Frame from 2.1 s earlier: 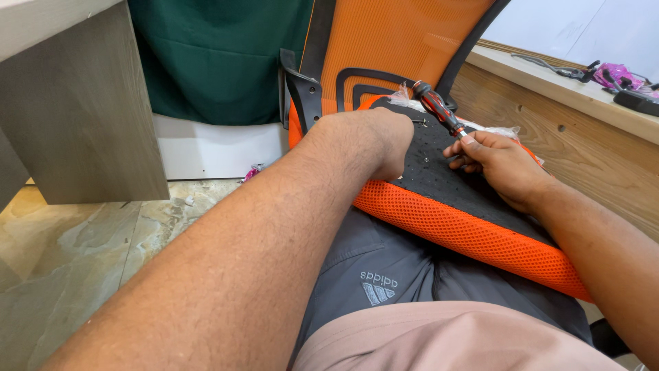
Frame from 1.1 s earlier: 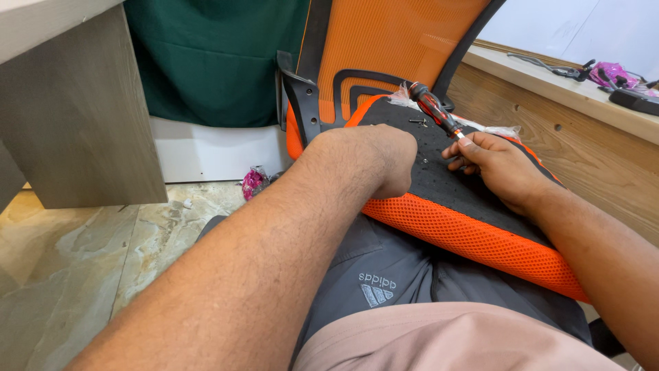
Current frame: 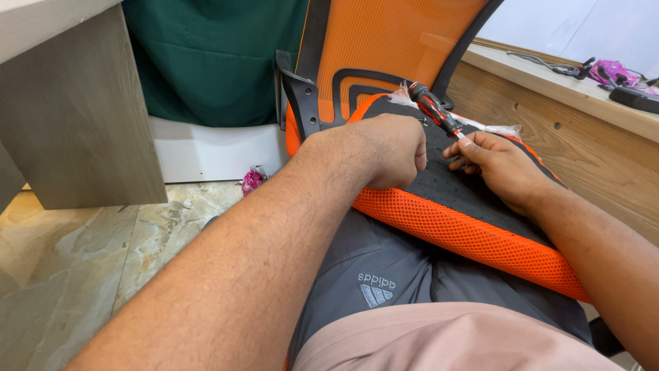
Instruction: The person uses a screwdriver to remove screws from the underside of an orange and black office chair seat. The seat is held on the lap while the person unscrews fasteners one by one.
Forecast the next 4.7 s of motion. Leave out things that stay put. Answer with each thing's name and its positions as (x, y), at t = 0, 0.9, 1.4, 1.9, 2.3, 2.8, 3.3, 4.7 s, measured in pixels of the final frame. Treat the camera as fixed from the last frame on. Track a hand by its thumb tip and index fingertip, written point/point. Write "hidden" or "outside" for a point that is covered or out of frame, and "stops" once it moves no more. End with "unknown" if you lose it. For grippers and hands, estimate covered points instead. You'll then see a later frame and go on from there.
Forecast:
red and black screwdriver: (451, 126) (478, 96) (462, 70) (449, 63) (460, 72) (450, 69) (426, 68) (438, 69)
left hand: (393, 176)/(417, 173) (411, 152)/(403, 154) (416, 152)/(398, 149) (413, 156)/(393, 150) (411, 162)/(392, 158) (407, 164)/(397, 160) (416, 166)/(398, 147) (415, 159)/(396, 162)
right hand: (463, 140)/(449, 155) (487, 109)/(471, 120) (446, 92)/(436, 98) (435, 95)/(425, 96) (438, 102)/(430, 103) (428, 102)/(424, 102) (421, 101)/(404, 99) (450, 82)/(409, 86)

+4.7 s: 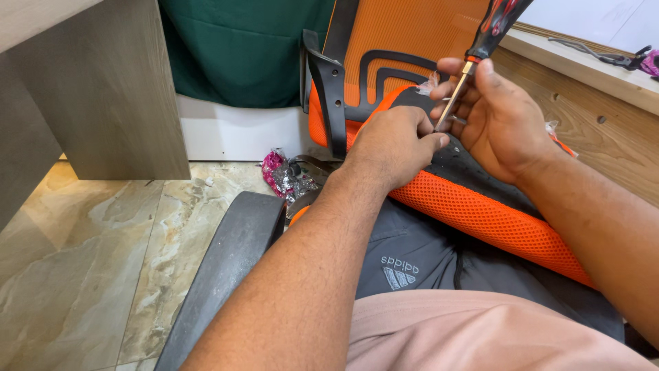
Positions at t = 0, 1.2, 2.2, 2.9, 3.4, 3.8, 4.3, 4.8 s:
red and black screwdriver: (479, 49) (491, 48) (484, 43) (472, 51) (452, 61) (439, 74) (440, 71) (434, 101)
orange and black chair seat: (486, 188) (488, 187) (479, 186) (486, 186) (490, 170) (491, 176) (479, 184) (478, 182)
small black screw: hidden (431, 136) (432, 134) (433, 144) (410, 149) (406, 158) (407, 146) (408, 146)
left hand: (447, 144)/(427, 148) (444, 145)/(425, 137) (442, 145)/(431, 135) (441, 155)/(429, 155) (421, 162)/(404, 160) (417, 176)/(399, 173) (413, 156)/(407, 156) (415, 155)/(403, 157)
right hand: (492, 63)/(446, 67) (526, 1)/(487, 48) outside/(498, 34) outside/(501, 43) (444, 16)/(458, 60) (427, 24)/(440, 64) (450, 22)/(453, 56) (458, 32)/(482, 66)

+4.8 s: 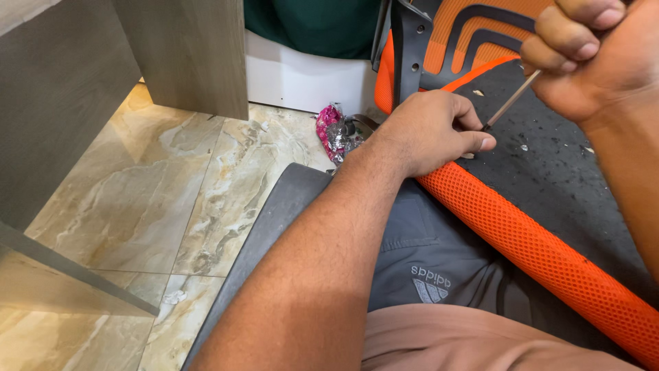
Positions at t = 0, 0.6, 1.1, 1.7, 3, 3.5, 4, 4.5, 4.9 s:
red and black screwdriver: (535, 76) (532, 31) (538, 25) (548, 25) (559, 41) (563, 27) (549, 24) (574, 31) (580, 33)
orange and black chair seat: (566, 191) (565, 191) (573, 200) (577, 200) (578, 204) (578, 204) (581, 202) stops
left hand: (492, 143)/(475, 142) (488, 135)/(472, 131) (494, 145)/(463, 139) (490, 137)/(474, 133) (487, 151)/(488, 137) (498, 140)/(475, 135) (491, 140)/(479, 130) (502, 143)/(483, 128) (495, 141)/(486, 130)
right hand: outside/(626, 34) outside/(537, 26) (557, 13)/(527, 32) (580, 15)/(553, 28) (586, 24)/(565, 37) (604, 8)/(574, 23) (567, 28)/(555, 24) (544, 63)/(530, 60) (535, 73)/(536, 70)

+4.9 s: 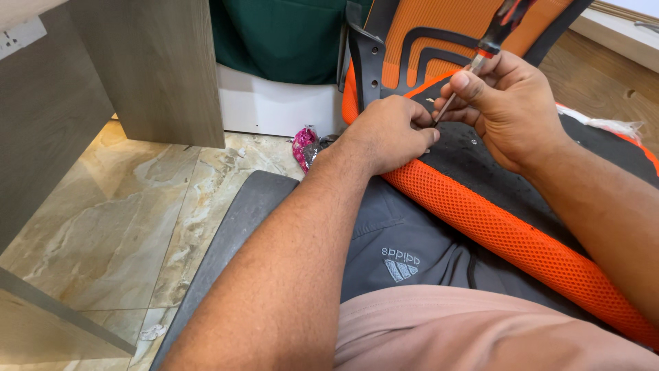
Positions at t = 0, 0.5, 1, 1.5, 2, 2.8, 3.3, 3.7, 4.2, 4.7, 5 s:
red and black screwdriver: (491, 42) (478, 39) (487, 40) (485, 43) (473, 42) (477, 43) (481, 44) (476, 45) (473, 45) (472, 46) (468, 44)
small black screw: (432, 126) (430, 126) (433, 124) (424, 135) stops
left hand: (441, 136)/(434, 128) (435, 140)/(429, 139) (434, 135)/(427, 123) (436, 142)/(418, 123) (430, 141)/(417, 129) (430, 141)/(419, 133) (430, 141)/(420, 130) (456, 157)/(423, 127) stops
right hand: (463, 76)/(464, 74) (461, 81)/(451, 74) (462, 76)/(449, 55) (447, 82)/(450, 74) (451, 85)/(448, 76) (448, 87)/(441, 79) (445, 86)/(442, 81) (445, 87)/(447, 81) (445, 87)/(451, 80) (444, 88)/(439, 82) (451, 87)/(440, 77)

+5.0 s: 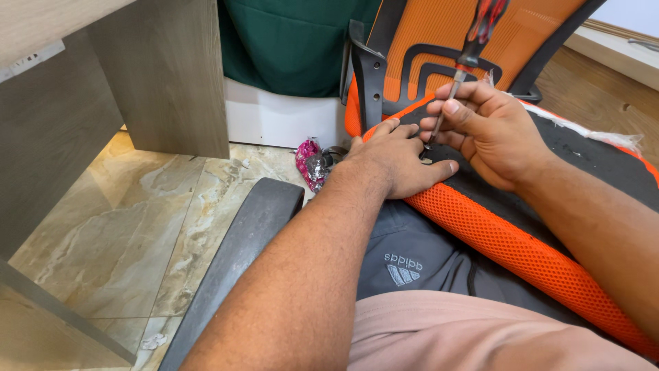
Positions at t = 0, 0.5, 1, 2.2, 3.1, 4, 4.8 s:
left hand: (458, 170)/(425, 139) (457, 168)/(424, 141) (457, 168)/(423, 134) (453, 167)/(425, 138) (447, 157)/(421, 139) (448, 162)/(422, 137) (442, 156)/(424, 137)

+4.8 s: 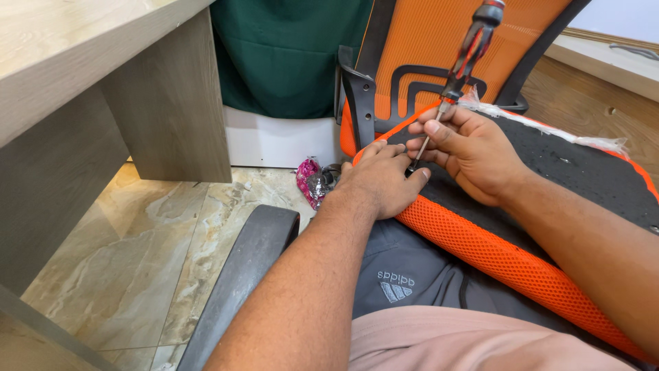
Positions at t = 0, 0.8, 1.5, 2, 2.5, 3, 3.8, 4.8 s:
right hand: (433, 123)/(426, 120) (433, 118)/(423, 125) (435, 126)/(417, 124) (440, 124)/(420, 125) (430, 127)/(413, 131) (434, 130)/(420, 130) stops

